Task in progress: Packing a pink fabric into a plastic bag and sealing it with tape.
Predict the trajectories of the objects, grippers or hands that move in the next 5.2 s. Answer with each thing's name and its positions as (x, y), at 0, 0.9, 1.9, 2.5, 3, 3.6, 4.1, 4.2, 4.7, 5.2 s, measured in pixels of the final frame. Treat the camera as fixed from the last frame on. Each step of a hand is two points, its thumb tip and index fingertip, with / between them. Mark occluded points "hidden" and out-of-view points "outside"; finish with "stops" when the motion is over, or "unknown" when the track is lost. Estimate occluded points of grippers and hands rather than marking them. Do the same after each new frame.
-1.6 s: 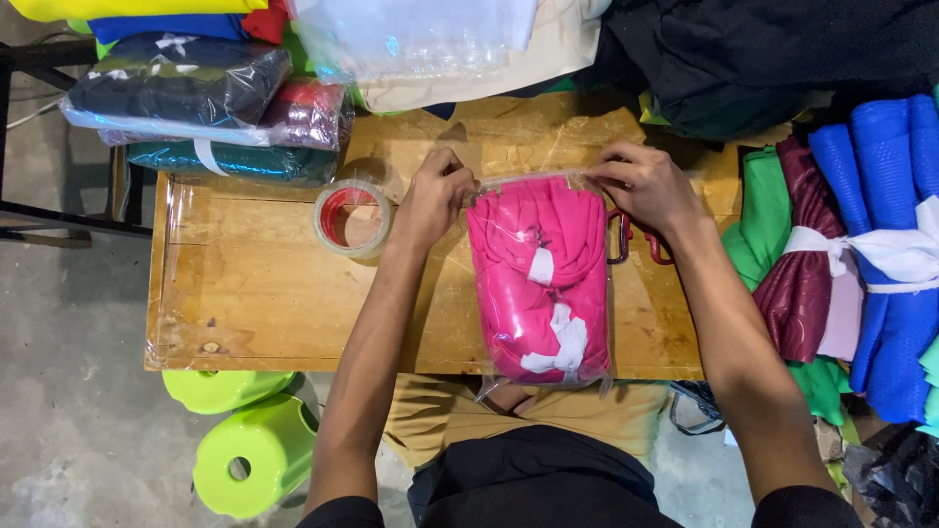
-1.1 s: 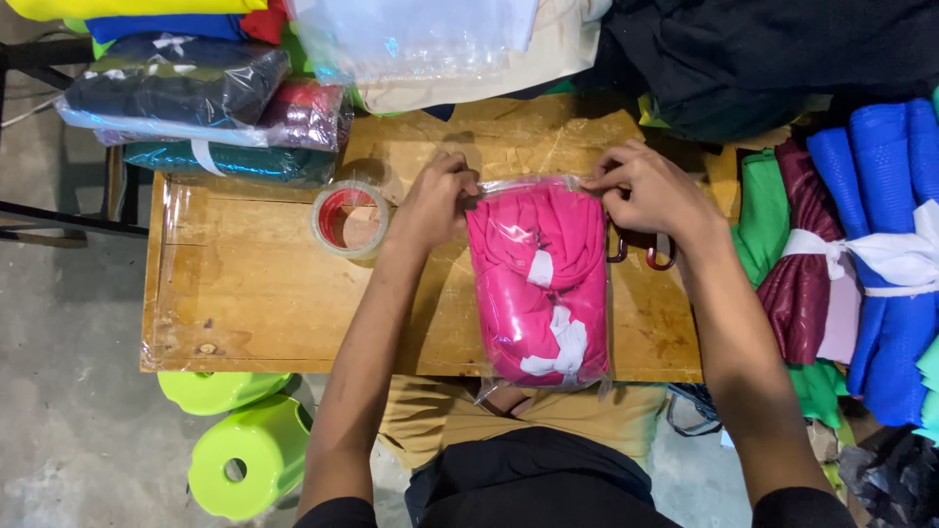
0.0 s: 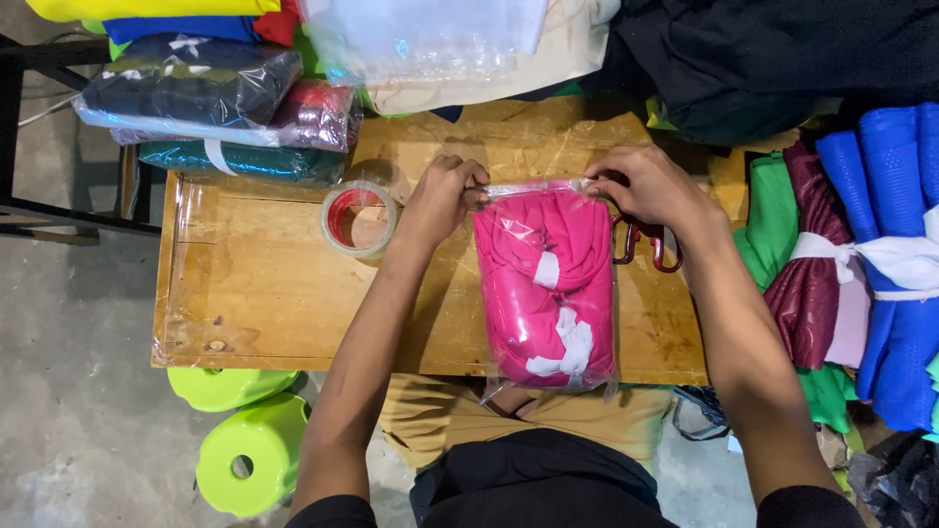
left hand: (487, 199)/(485, 182) (474, 207)/(491, 200) (462, 227)/(499, 207) (521, 243)/(492, 210) (518, 248)/(492, 218) (516, 244)/(492, 214) (501, 201)/(506, 188) (501, 203)/(503, 197) (502, 205)/(503, 206) (490, 206)/(503, 204)
right hand: (590, 186)/(585, 176) (603, 201)/(606, 196) (581, 218)/(595, 213) (588, 198)/(607, 220) (575, 197)/(596, 200) (575, 199)/(571, 189) (572, 198)/(575, 195) (574, 200)/(579, 197) (580, 203)/(576, 200) (573, 206)/(568, 207)

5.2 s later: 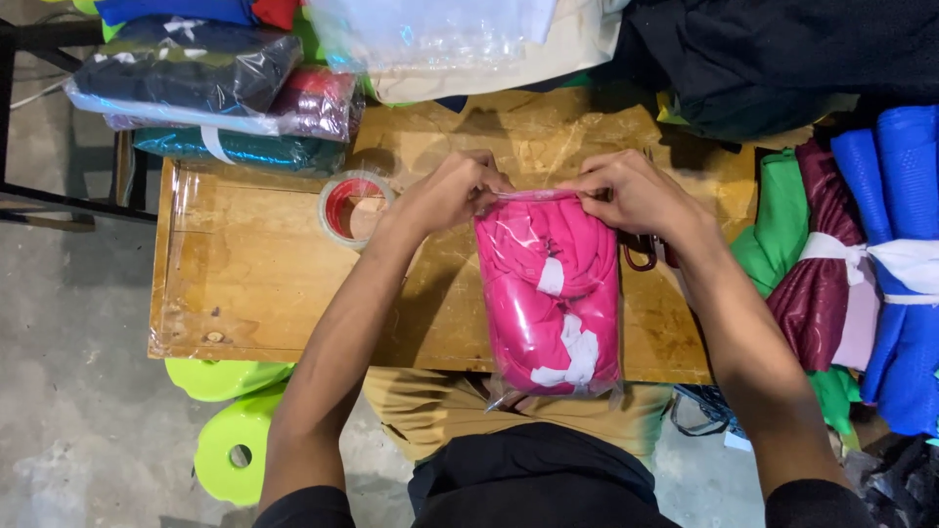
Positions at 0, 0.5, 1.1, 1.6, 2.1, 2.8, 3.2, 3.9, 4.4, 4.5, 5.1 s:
pink fabric in clear plastic bag: (552, 292) (545, 248) (548, 259) (550, 274) (549, 285) stops
left hand: (495, 201)/(508, 199) (498, 149)/(511, 162) (525, 167)/(512, 171) (530, 179)/(517, 174) (528, 186)/(539, 161) (526, 200)/(547, 176) (527, 200)/(543, 178) (350, 193)/(381, 157) (357, 182)/(364, 153) (362, 180)/(364, 157) (493, 178)/(503, 147)
right hand: (581, 203)/(576, 204) (569, 163)/(563, 157) (573, 166)/(560, 164) (559, 177)/(567, 173) (563, 188)/(559, 178) (559, 190)/(552, 192) (550, 202)/(547, 191) stops

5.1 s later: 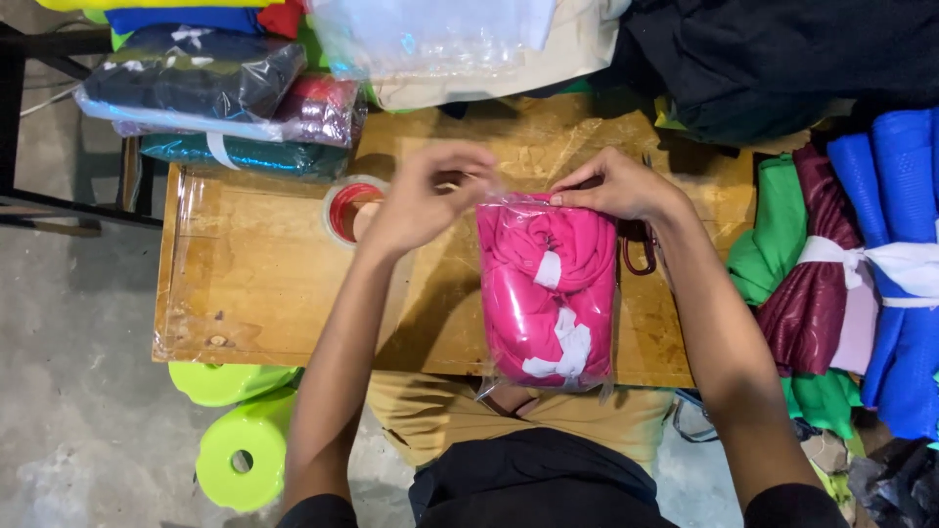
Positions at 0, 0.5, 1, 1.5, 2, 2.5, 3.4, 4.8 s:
left hand: (490, 185)/(499, 155) (544, 185)/(551, 144) (557, 190)/(579, 148) (554, 194)/(571, 152) (547, 189)/(558, 152) (555, 187)/(569, 172) (549, 178)/(563, 143) (540, 136)/(539, 96)
right hand: (551, 206)/(547, 193) (552, 201)/(542, 179) (556, 196)/(561, 166) (558, 192)/(565, 163) (556, 190)/(568, 163) (558, 185)/(573, 156) (556, 187)/(572, 156) (563, 183)/(580, 166)

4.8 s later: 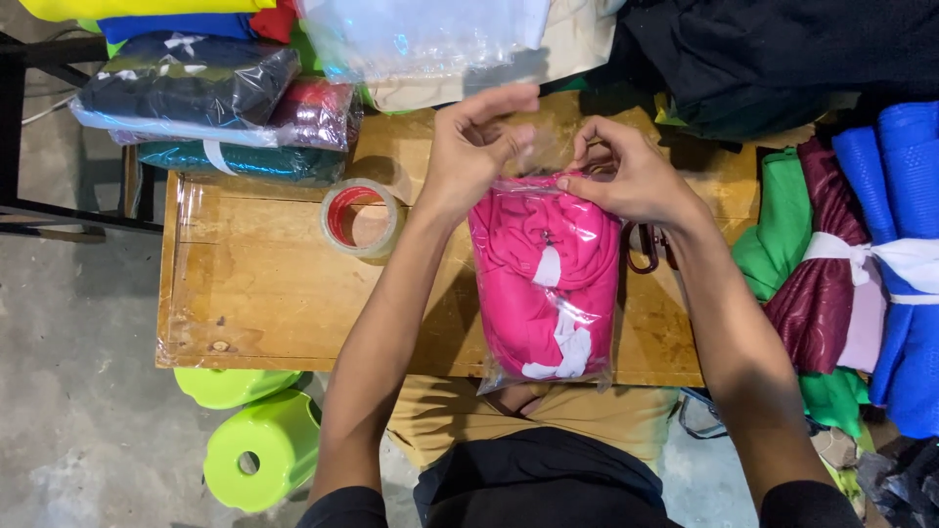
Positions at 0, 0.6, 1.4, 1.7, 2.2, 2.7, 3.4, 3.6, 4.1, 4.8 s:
left hand: (537, 134)/(536, 92) (554, 177)/(567, 143) (546, 182)/(561, 155) (550, 183)/(558, 148) (533, 172)/(522, 198) (549, 199)/(535, 200) (538, 200)/(540, 189) (537, 202)/(537, 196) (510, 206)/(529, 181) (500, 213)/(516, 211)
right hand: (562, 181)/(579, 163) (553, 183)/(567, 152) (569, 166)/(574, 150) (553, 173)/(570, 150) (558, 173)/(572, 149) (560, 168)/(561, 147) (547, 203)/(539, 172) (540, 202)/(534, 177) (550, 195)/(542, 180) (562, 184)/(552, 204)

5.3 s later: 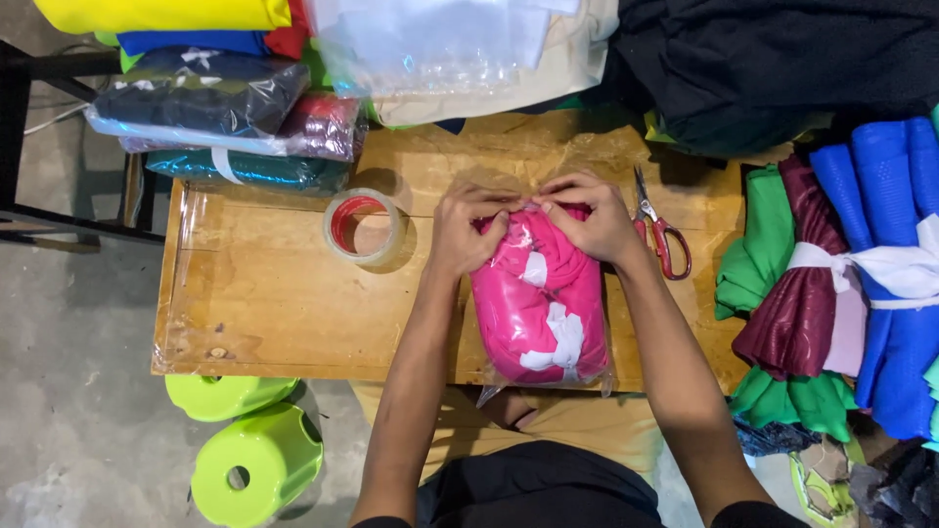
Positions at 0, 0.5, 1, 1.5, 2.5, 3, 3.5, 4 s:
pink fabric in clear plastic bag: (540, 293) (541, 294) (540, 293) (540, 292) (539, 294) (541, 294) (544, 290) (535, 273)
left hand: (510, 217)/(524, 210) (515, 215)/(519, 227) (501, 203)/(483, 227) (478, 212)/(495, 199) (465, 211)/(487, 202) (467, 214)/(487, 208) (499, 202)/(487, 196) (485, 192)/(468, 167)
right hand: (542, 206)/(537, 202) (547, 206)/(540, 220) (560, 194)/(581, 209) (557, 217)/(560, 189) (585, 203)/(579, 194) (594, 198)/(588, 198) (585, 190)/(586, 188) (582, 231)/(579, 146)

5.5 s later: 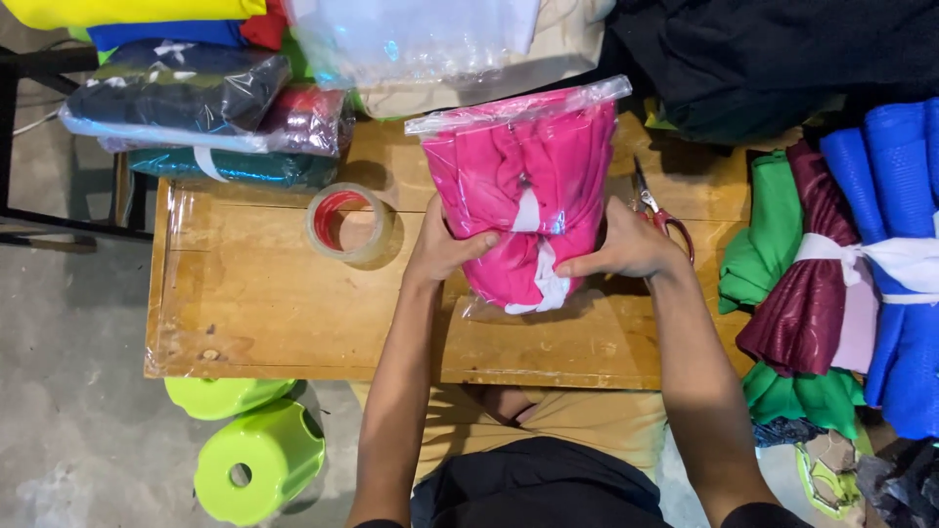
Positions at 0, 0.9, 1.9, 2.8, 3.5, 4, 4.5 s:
pink fabric in clear plastic bag: (524, 202) (542, 166) (522, 201) (532, 212) (524, 213) (522, 209) (543, 195)
left hand: (504, 242)/(488, 186) (529, 235)/(489, 154) (484, 196)/(462, 163) (473, 195)/(491, 179) (518, 226)/(497, 181) (509, 243)/(490, 180) (513, 213)/(448, 139)
right hand: (550, 283)/(540, 212) (550, 247)/(555, 187) (585, 193)/(583, 222) (557, 197)/(572, 137) (544, 216)/(543, 172) (571, 276)/(562, 180) (620, 167)/(583, 159)

